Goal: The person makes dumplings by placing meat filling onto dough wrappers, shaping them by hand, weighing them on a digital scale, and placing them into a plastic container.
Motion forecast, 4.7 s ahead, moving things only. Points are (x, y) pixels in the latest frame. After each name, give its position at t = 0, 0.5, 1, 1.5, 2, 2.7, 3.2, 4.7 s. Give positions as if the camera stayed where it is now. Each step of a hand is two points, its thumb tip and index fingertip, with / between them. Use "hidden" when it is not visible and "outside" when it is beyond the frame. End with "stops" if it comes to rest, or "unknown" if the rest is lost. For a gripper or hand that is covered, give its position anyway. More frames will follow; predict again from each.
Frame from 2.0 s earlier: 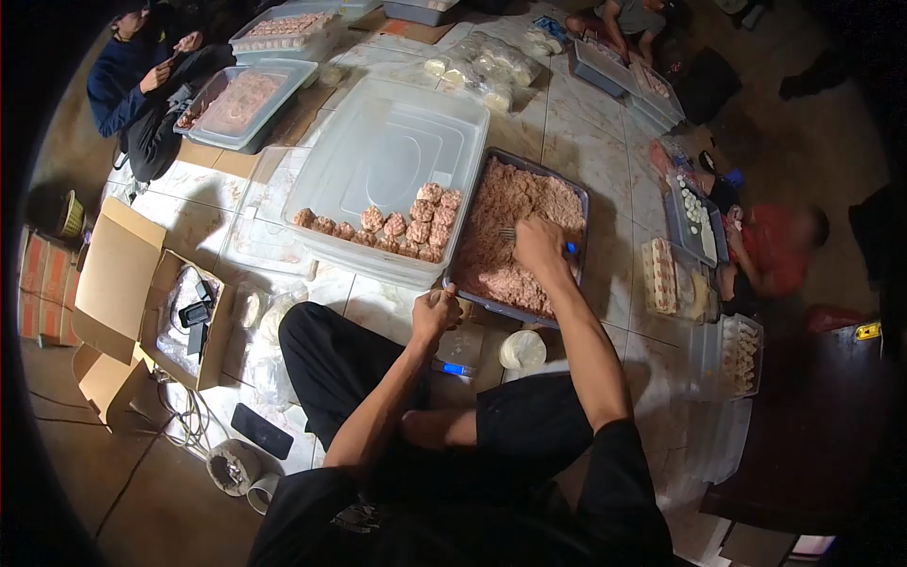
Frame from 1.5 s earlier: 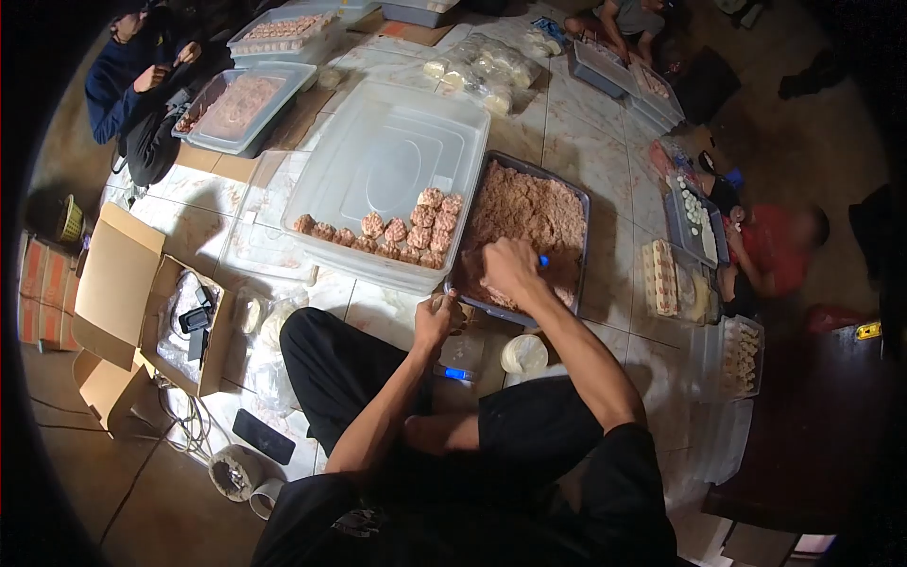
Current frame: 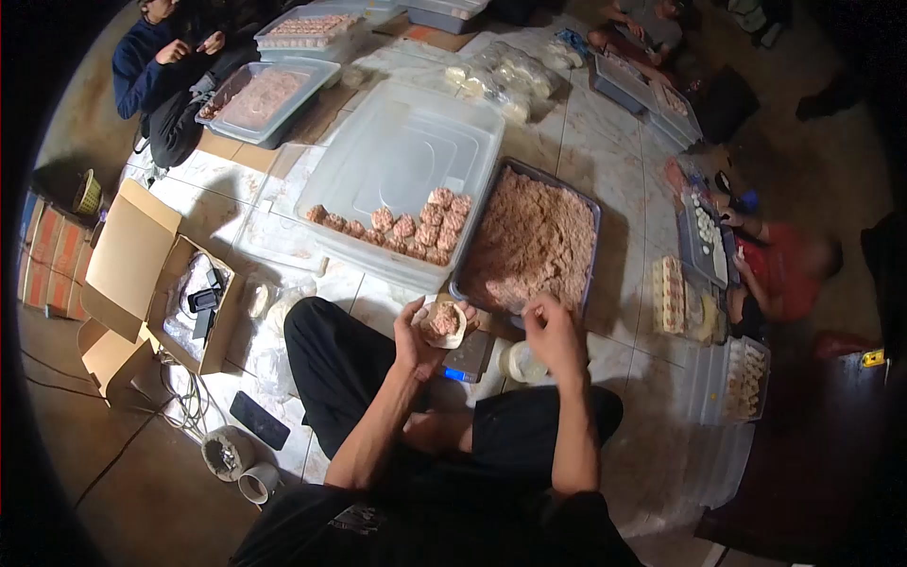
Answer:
metal fork with blue handle: (533, 312) (488, 351) (510, 266) (484, 336) (503, 347) (543, 336) (513, 364) (539, 370)
dumpling wrapper with meat filling: (442, 323) (447, 328) (439, 327) (440, 319) (453, 325) (463, 315) (475, 345) (457, 323)
left hand: (418, 299)/(453, 296) (412, 299)/(446, 308) (409, 303)/(444, 303) (404, 291)/(444, 295) (422, 292)/(468, 301) (483, 334)/(475, 311) (497, 347)/(492, 324) (491, 335)/(473, 318)
right hand: (530, 309)/(535, 310) (479, 348)/(483, 349) (495, 259)/(496, 259) (472, 335)/(477, 338) (483, 345)/(490, 344) (537, 330)/(538, 319) (512, 361)/(506, 353) (532, 368)/(538, 375)

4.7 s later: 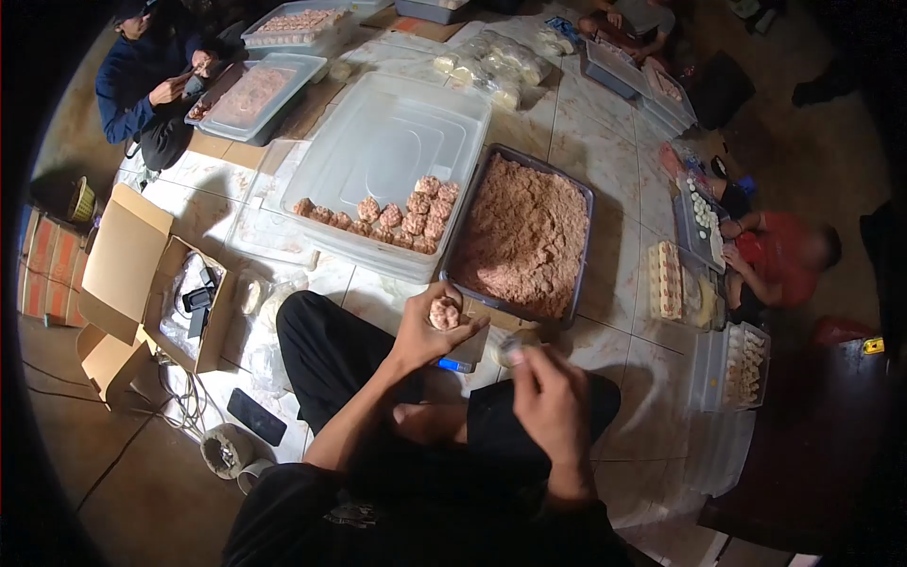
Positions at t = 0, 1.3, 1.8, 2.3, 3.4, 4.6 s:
metal fork with blue handle: (527, 357) (500, 349) (522, 336) (548, 333) (526, 351) (561, 289)
dumpling wrapper with meat filling: (445, 312) (462, 323) (449, 318) (449, 321) (445, 321) (459, 341)
left hand: (480, 323)/(462, 306) (459, 332)/(457, 316) (483, 334)/(468, 321) (480, 335)/(474, 318) (460, 331)/(455, 317) (449, 310)/(457, 318)
right hand: (520, 355)/(527, 362) (497, 343)/(508, 346) (515, 328)/(524, 331) (534, 328)/(540, 330) (509, 360)/(522, 358) (543, 289)/(546, 294)

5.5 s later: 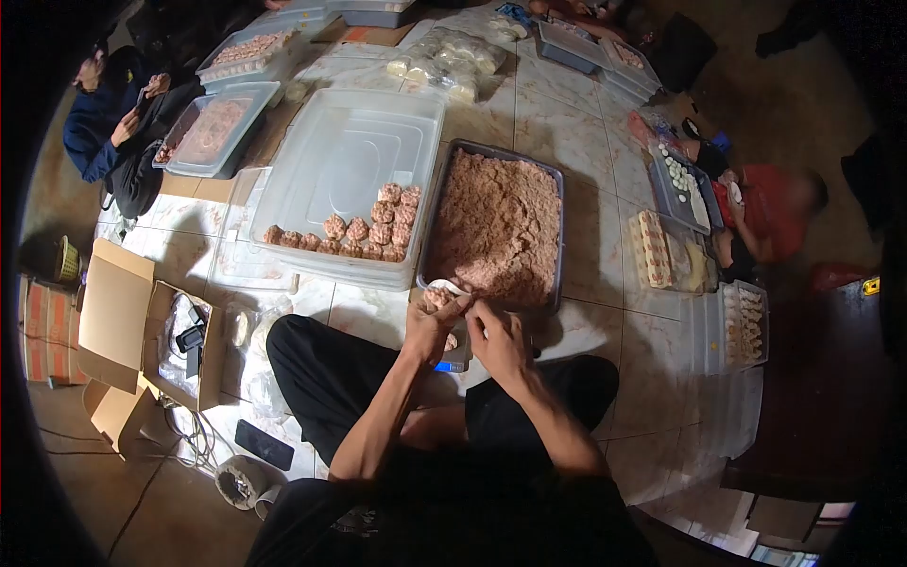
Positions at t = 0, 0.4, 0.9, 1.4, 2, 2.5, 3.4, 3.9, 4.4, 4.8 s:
metal fork with blue handle: (479, 315) (476, 331) (478, 335) (478, 310) (475, 275) (474, 339) (459, 336) (478, 311) (500, 331) (500, 338)
dumpling wrapper with meat filling: (441, 296) (436, 316) (428, 316) (393, 314) (396, 321) (417, 318) (410, 317) (431, 336) (434, 326) (447, 329)
left hand: (464, 298)/(460, 286) (402, 277)/(458, 299) (391, 289)/(445, 296) (362, 299)/(395, 290) (368, 299)/(406, 298) (376, 298)/(422, 292) (375, 296)/(420, 290) (408, 292)/(448, 299) (453, 326)/(436, 308) (465, 337)/(450, 318)
right hand: (468, 318)/(474, 316) (472, 329)/(477, 329) (473, 330)/(479, 327) (463, 307)/(466, 309) (456, 269)/(459, 267) (450, 332)/(457, 328) (441, 327)/(446, 324) (453, 323)/(465, 318) (486, 326)/(486, 319) (489, 334)/(492, 329)

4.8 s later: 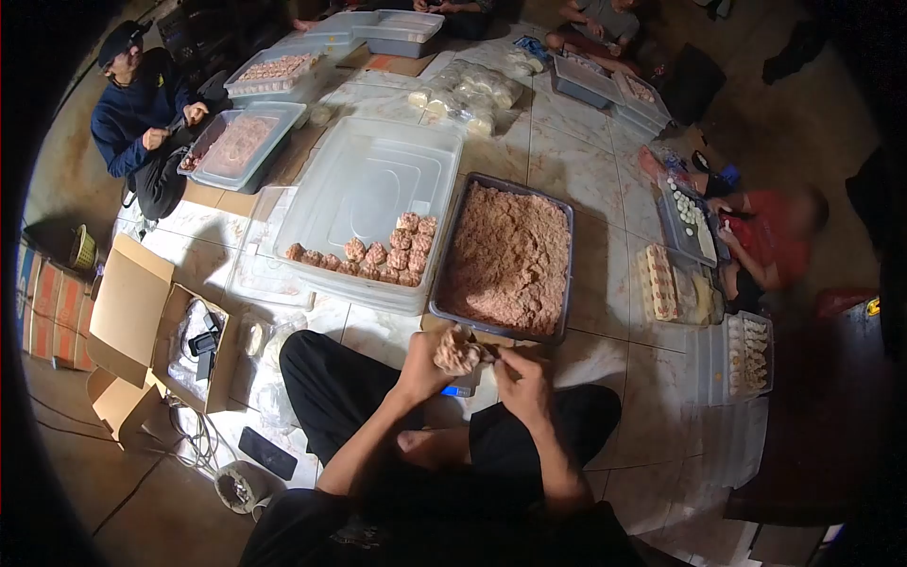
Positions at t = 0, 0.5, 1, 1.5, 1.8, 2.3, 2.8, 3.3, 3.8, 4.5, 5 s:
metal fork with blue handle: (506, 363) (511, 369) (508, 366) (481, 387) (502, 390) (507, 369) (500, 362) (498, 351) (508, 349) (522, 321) (509, 315)
dumpling wrapper with meat filling: (456, 352) (459, 334) (463, 355) (444, 349) (431, 343) (439, 338) (451, 350) (435, 339) (448, 345) (414, 323) (404, 347)
left hand: (473, 360)/(459, 341) (495, 358)/(471, 331) (487, 365)/(477, 347) (482, 365)/(460, 348) (471, 358)/(455, 341) (476, 351)/(457, 344) (455, 355)/(446, 342) (462, 343)/(445, 340) (469, 348)/(458, 347) (445, 326)/(433, 328) (428, 340)/(410, 343)
right hand: (496, 359)/(499, 354) (506, 370)/(508, 361) (510, 363)/(510, 359) (478, 379)/(479, 379) (491, 380)/(487, 372) (497, 371)/(496, 367) (496, 355)/(506, 367) (485, 347)/(493, 351) (494, 348)/(504, 351) (513, 318)/(516, 318) (440, 375)/(441, 357)

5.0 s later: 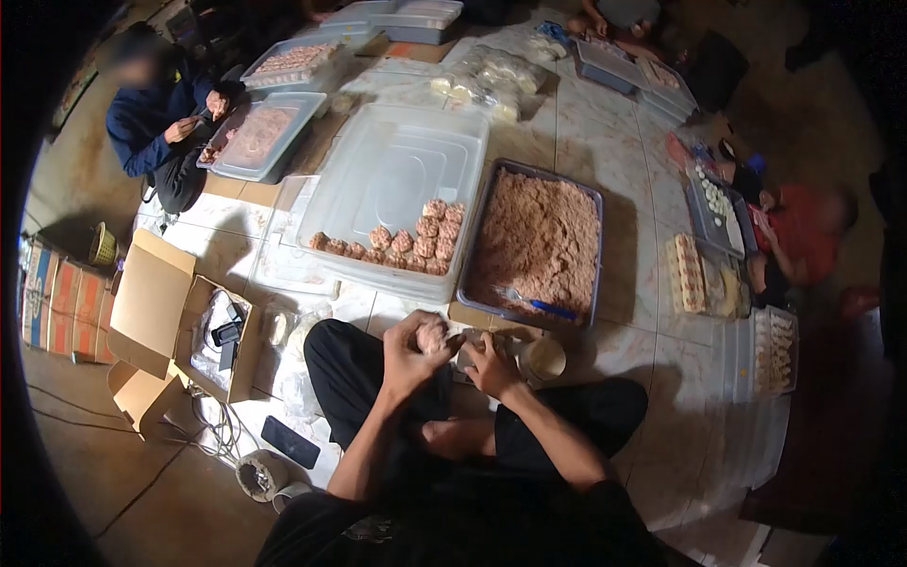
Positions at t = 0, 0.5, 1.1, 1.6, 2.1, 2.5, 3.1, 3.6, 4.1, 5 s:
metal fork with blue handle: (539, 305) (539, 305) (539, 305) (539, 305) (539, 305) (539, 305) (535, 294) (503, 354) (507, 349) (508, 347)
dumpling wrapper with meat filling: (478, 350) (474, 359) (395, 212) (401, 216) stops
dumpling wrapper with meat filling: (431, 337) (403, 348) (481, 356) (485, 363) (486, 363) (471, 357) (439, 331) (459, 333) (459, 334) (463, 339)
left hand: (456, 331)/(437, 334) (434, 344)/(417, 354) (497, 379)/(490, 344) (415, 315)/(420, 322) (406, 312)/(412, 318) (468, 377)/(465, 331) (467, 327)/(452, 335) (464, 344)/(460, 324) (459, 345)/(452, 328) (478, 354)/(481, 341)
right hand: (467, 365)/(468, 346) (471, 377)/(469, 369) (390, 217)/(396, 209) (370, 206)/(378, 195) (491, 363)/(492, 338) (475, 365)/(474, 355) (535, 300)/(532, 295) (506, 353)/(506, 347) (504, 350)/(503, 346) (513, 347)/(509, 339)

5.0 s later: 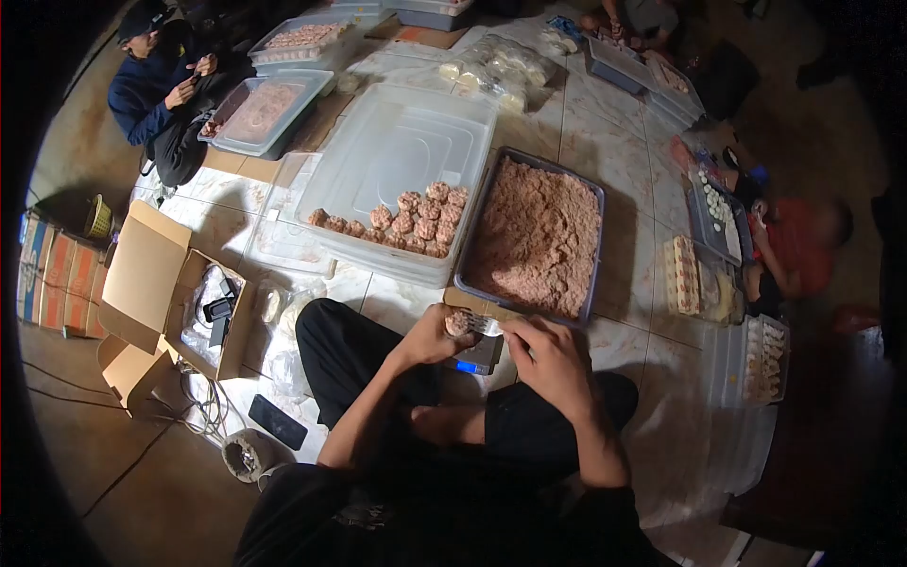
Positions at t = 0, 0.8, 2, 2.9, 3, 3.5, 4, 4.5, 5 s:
metal fork with blue handle: (507, 333) (574, 309) (574, 320) (574, 320) (573, 318) (567, 307) (562, 248) (549, 250) (545, 269)
dumpling wrapper with meat filling: (458, 325) (474, 334) (465, 341) (422, 263) (417, 253) (388, 199) stops
round dough wrapper: hidden hidden hidden hidden hidden hidden (534, 344) (482, 356) (452, 337)
left hand: (473, 340)/(477, 326) (473, 346)/(481, 323) (415, 299)/(416, 301) (421, 299)/(420, 303) (429, 308)/(426, 306) (527, 367)/(528, 360) (536, 371)/(544, 360) (479, 335)/(489, 334) (443, 322)/(461, 316)
right hand: (511, 334)/(507, 325) (568, 309)/(568, 308) (470, 353)/(462, 345) (347, 193)/(361, 195) (363, 199)/(363, 180) (553, 304)/(552, 301) (545, 244)/(542, 242) (526, 262)/(528, 264) (523, 276)/(528, 279)

